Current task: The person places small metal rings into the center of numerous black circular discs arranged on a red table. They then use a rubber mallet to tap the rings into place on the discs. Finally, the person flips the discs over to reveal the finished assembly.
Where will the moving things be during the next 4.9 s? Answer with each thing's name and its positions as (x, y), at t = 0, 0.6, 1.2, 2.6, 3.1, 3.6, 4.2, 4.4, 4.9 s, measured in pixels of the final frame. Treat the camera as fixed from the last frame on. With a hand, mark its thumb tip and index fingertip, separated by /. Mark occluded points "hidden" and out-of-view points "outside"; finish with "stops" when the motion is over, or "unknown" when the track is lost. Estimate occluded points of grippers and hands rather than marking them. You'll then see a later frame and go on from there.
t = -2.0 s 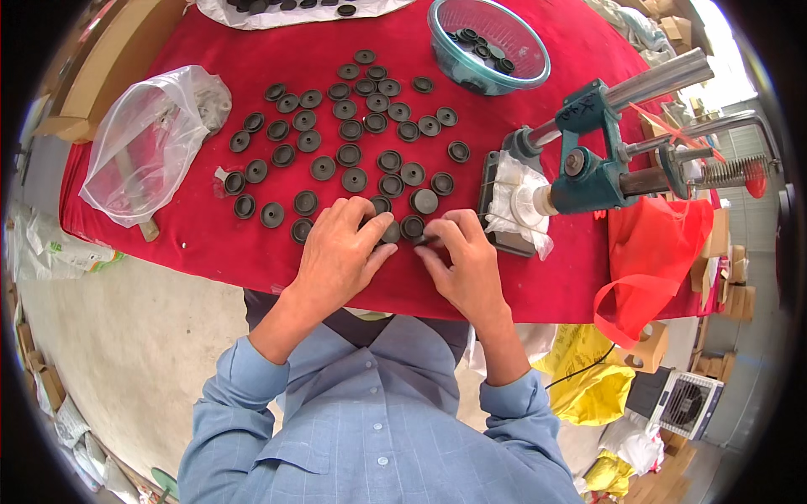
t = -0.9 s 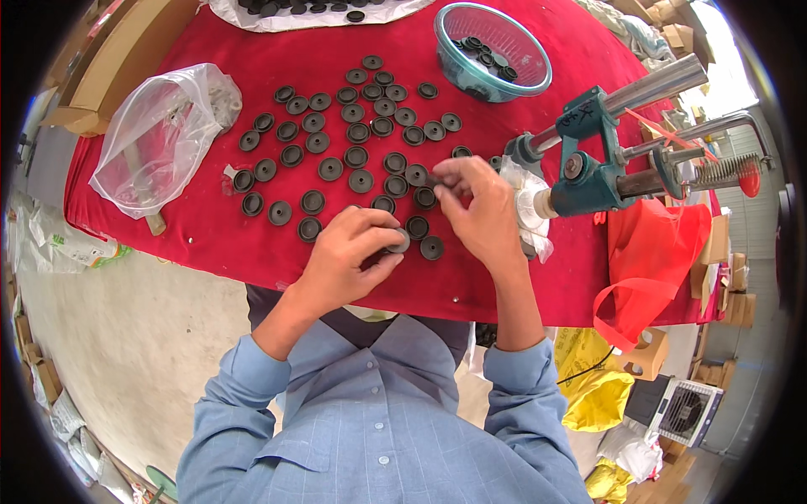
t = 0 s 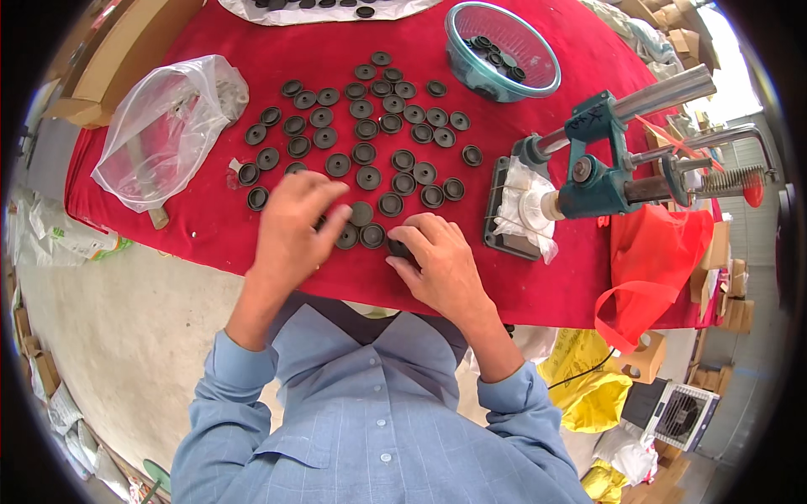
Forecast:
clear plastic bag of bearings: (168, 130) (168, 130) (168, 130) (168, 130) (168, 130) (187, 124) (170, 130) (148, 118) (144, 128)
black plastic disc: (400, 247) (438, 246) (422, 247) stops
black plastic disc: (361, 213) (345, 195) stops
left hand: (339, 205)/(341, 186) (344, 201)/(341, 182) (246, 193)/(237, 164) (302, 124)/(308, 89) (220, 154)/(246, 122) (201, 98)/(194, 98) (176, 86)/(169, 85) (155, 69)/(148, 68) (154, 79)/(145, 78)
right hand: (394, 261)/(396, 237) (430, 262)/(447, 225) (445, 182)/(465, 150) (405, 70)/(399, 56) (435, 98)/(440, 84) (457, 130)/(455, 107) (450, 142)/(443, 126) (452, 142)/(445, 125) (455, 135)/(450, 118)

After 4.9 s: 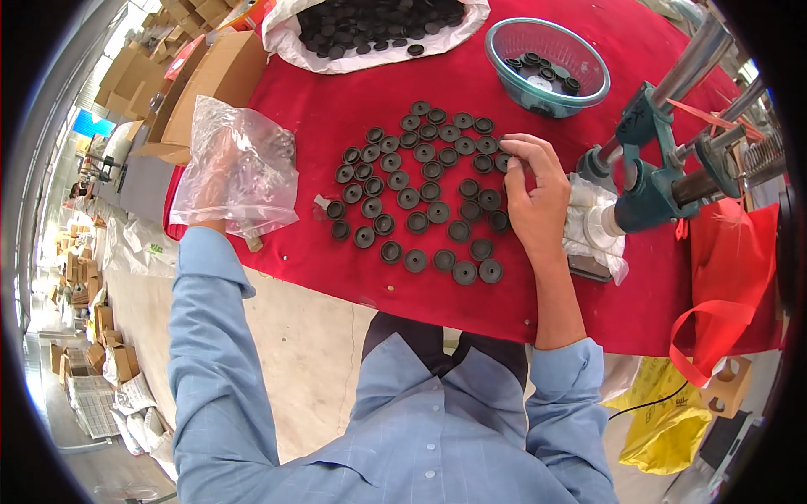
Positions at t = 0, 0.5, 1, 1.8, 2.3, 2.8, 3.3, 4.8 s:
clear plastic bag of bearings: (240, 166) (221, 144) (228, 164) (246, 171) (241, 175) (241, 173) (223, 182) (228, 186)
handful of metal bearings: hidden hidden hidden hidden hidden hidden (261, 203) (380, 341)
left hand: (242, 126)/(234, 124) (220, 111)/(214, 110) (248, 128)/(239, 124) (292, 127)/(279, 118) (261, 132)/(250, 128) (256, 130)/(249, 132) (233, 180)/(246, 176) (365, 313)/(392, 306)
right hand: (514, 161)/(507, 145) (523, 169)/(515, 153) (524, 174)/(518, 161) (524, 173)/(516, 163) (524, 172)/(516, 161) (525, 171)/(516, 160) (362, 215)/(373, 184) (400, 344)/(393, 328)

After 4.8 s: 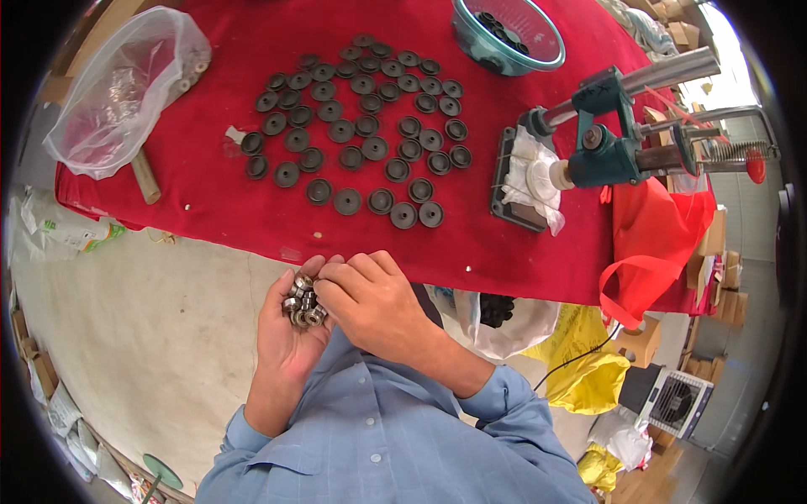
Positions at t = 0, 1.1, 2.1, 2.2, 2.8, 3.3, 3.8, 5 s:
handful of metal bearings: (304, 301) (344, 285) stops
small metal bearing: hidden (422, 218) (445, 218) (447, 213) (425, 216) stops
small metal bearing: hidden hidden hidden hidden hidden hidden (380, 273) (404, 225)
left hand: (283, 269)/(315, 258) (325, 247)/(355, 258) (326, 248)/(356, 261) (326, 248)/(357, 262) (326, 248)/(357, 262) (331, 251)/(371, 243) (331, 254)/(367, 246) (329, 254)/(361, 257)
right hand: (331, 303)/(323, 284) (422, 230)/(423, 213) (442, 226)/(449, 213) (445, 223)/(451, 209) (442, 242)/(432, 218) (431, 245)/(428, 219) (390, 278)/(389, 259) (417, 250)/(406, 229)

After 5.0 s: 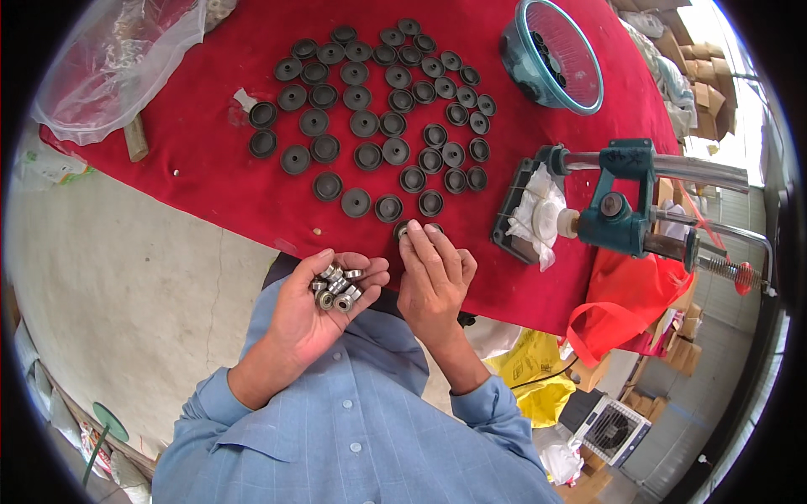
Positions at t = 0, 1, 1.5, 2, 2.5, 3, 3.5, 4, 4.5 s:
handful of metal bearings: (335, 289) (322, 282) (309, 283) (304, 278) (299, 273) (301, 269) stops
small metal bearing: hidden (371, 218) (354, 208) stops
small metal bearing: hidden hidden hidden hidden hidden (328, 247) (403, 153) stops
left hand: (322, 249)/(356, 259) (310, 246)/(352, 243) (295, 245)/(337, 241) (288, 242)/(329, 234) (284, 237)/(326, 226) stops
right hand: (410, 259)/(405, 237) (375, 233)/(374, 213) (365, 233)/(359, 204) (370, 235)/(361, 205) (330, 278)/(321, 257) (337, 266)/(329, 242) (408, 161)/(406, 148) (405, 184)/(400, 155) (397, 187)/(399, 153)

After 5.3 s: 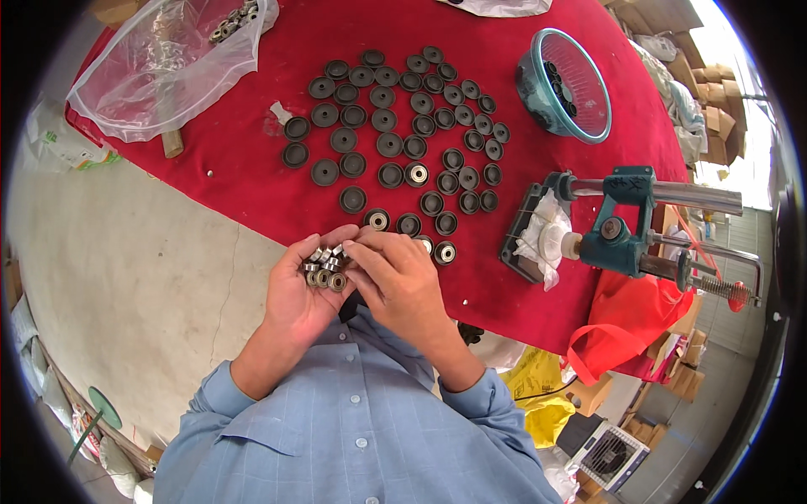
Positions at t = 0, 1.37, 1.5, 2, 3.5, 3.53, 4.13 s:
handful of metal bearings: (324, 268) (324, 269) (324, 269) (323, 271) (301, 262) (302, 262) (315, 271)
small metal bearing: (340, 249) (467, 178) stops
left hand: (308, 237)/(348, 230) (309, 236)/(350, 233) (310, 236)/(349, 234) (311, 237)/(350, 232) (282, 228)/(320, 231) (283, 228)/(321, 230) (306, 234)/(331, 256)
right hand: (355, 272)/(354, 244) (473, 192)/(472, 173) (471, 196)/(469, 175) (463, 213)/(464, 184) (339, 203)/(329, 172) (339, 205)/(330, 174) (327, 256)/(304, 233)

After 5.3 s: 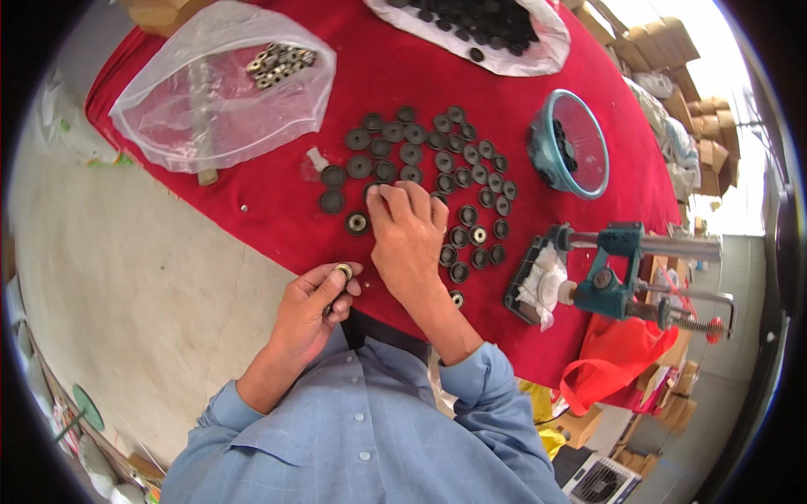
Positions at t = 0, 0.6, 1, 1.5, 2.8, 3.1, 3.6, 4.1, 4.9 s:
handful of metal bearings: (335, 290) (354, 298) (350, 286) (350, 290) (353, 280) (345, 287) (340, 287) (345, 288) (347, 286)
small metal bearing: (343, 271) (371, 286) (511, 201) (498, 204) stops
small metal bearing: hidden hidden hidden hidden hidden hidden (490, 210) (508, 185) (505, 187)
left hand: (338, 270)/(355, 270) (361, 283)/(373, 282) (350, 267)/(368, 254) (350, 273)/(366, 258) (352, 259)/(377, 247) (349, 263)/(376, 251) (330, 270)/(356, 258) (335, 271)/(361, 261) (341, 268)/(369, 257)
right hand: (382, 217)/(372, 191) (381, 289)/(378, 278) (509, 207)/(512, 202) (496, 222)/(498, 206) (366, 296)/(360, 269) (368, 302)/(355, 281) (483, 223)/(492, 211) (509, 192)/(512, 184) (513, 205)/(508, 185)

